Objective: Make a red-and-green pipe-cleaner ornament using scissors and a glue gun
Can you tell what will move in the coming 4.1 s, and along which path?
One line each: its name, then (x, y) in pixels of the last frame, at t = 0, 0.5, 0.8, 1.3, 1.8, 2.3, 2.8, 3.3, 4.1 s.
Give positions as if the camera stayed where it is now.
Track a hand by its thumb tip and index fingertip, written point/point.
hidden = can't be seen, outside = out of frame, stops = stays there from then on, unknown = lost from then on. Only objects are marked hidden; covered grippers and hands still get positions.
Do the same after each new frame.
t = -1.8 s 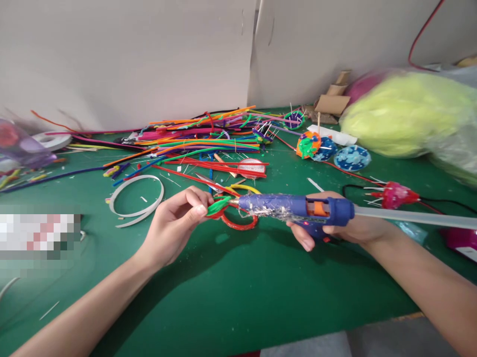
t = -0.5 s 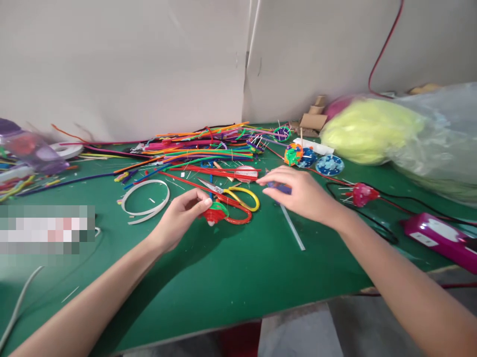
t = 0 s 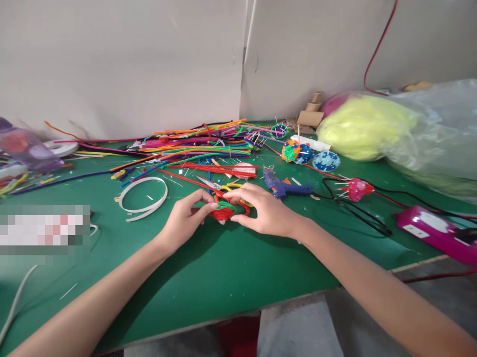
right hand: (234, 218)/(224, 201) (230, 216)/(224, 209) (229, 215)/(224, 210) (230, 216)/(225, 211) (247, 193)/(244, 173) (243, 211)/(229, 189) (237, 206)/(237, 210) (235, 208)/(235, 213) (248, 191)/(241, 187)

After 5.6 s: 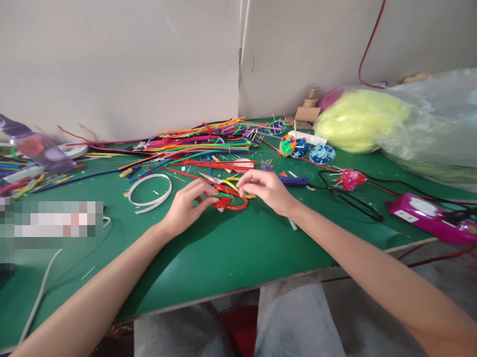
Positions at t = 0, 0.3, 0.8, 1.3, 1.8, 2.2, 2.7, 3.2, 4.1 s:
right hand: (242, 187)/(239, 188) (240, 191)/(238, 192) (239, 193)/(239, 195) (239, 194)/(240, 196) (239, 192)/(240, 197) (242, 191)/(241, 193) (238, 190)/(237, 188) (245, 172)/(243, 175) (224, 167)/(225, 170)

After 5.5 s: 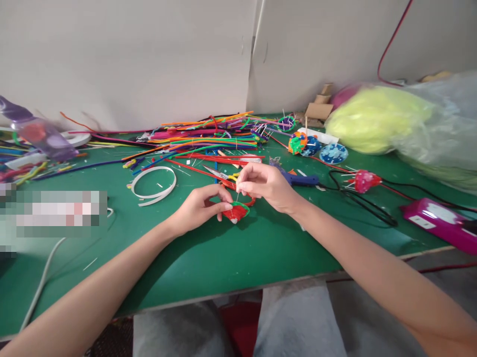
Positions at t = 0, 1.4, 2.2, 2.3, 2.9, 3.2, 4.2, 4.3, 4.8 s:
right hand: (238, 187)/(242, 185) (236, 189)/(243, 192) (238, 187)/(247, 192) (237, 187)/(246, 192) (236, 188)/(238, 190) (237, 188)/(239, 193) (237, 189)/(241, 196) stops

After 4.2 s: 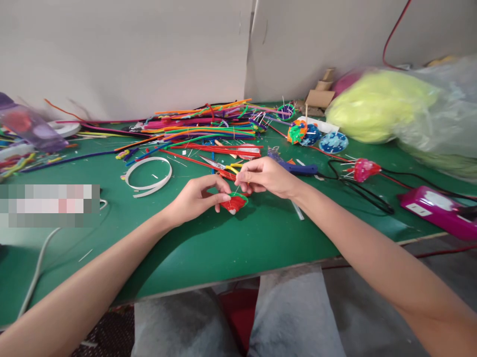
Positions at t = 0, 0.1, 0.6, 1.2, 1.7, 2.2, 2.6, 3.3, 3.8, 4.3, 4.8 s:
right hand: (233, 178)/(237, 185) (232, 178)/(239, 186) (231, 174)/(239, 187) (231, 174)/(241, 185) (232, 177)/(235, 184) (233, 186)/(242, 187) (234, 187)/(246, 189) (240, 176)/(248, 185) (232, 186)/(245, 190) (234, 188)/(246, 191) (239, 192)/(243, 195)

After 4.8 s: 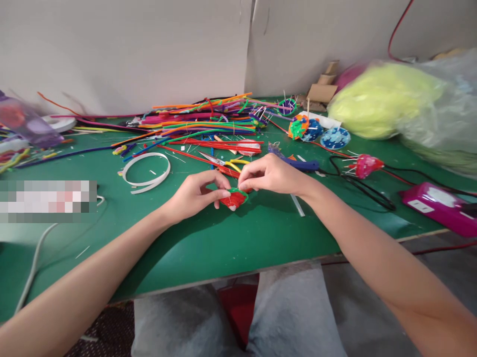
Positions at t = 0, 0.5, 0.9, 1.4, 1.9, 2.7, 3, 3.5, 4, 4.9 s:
thin white stick: hidden hidden hidden hidden hidden hidden hidden (241, 182) (248, 174) (244, 185)
right hand: (239, 188)/(243, 191) (240, 188)/(245, 194) (246, 175)/(249, 181) (238, 188)/(243, 189) (243, 190)/(244, 190) (248, 181)/(249, 183) (243, 183)/(246, 184) (247, 182)/(249, 184) (251, 172)/(256, 174) (265, 153)/(263, 155)

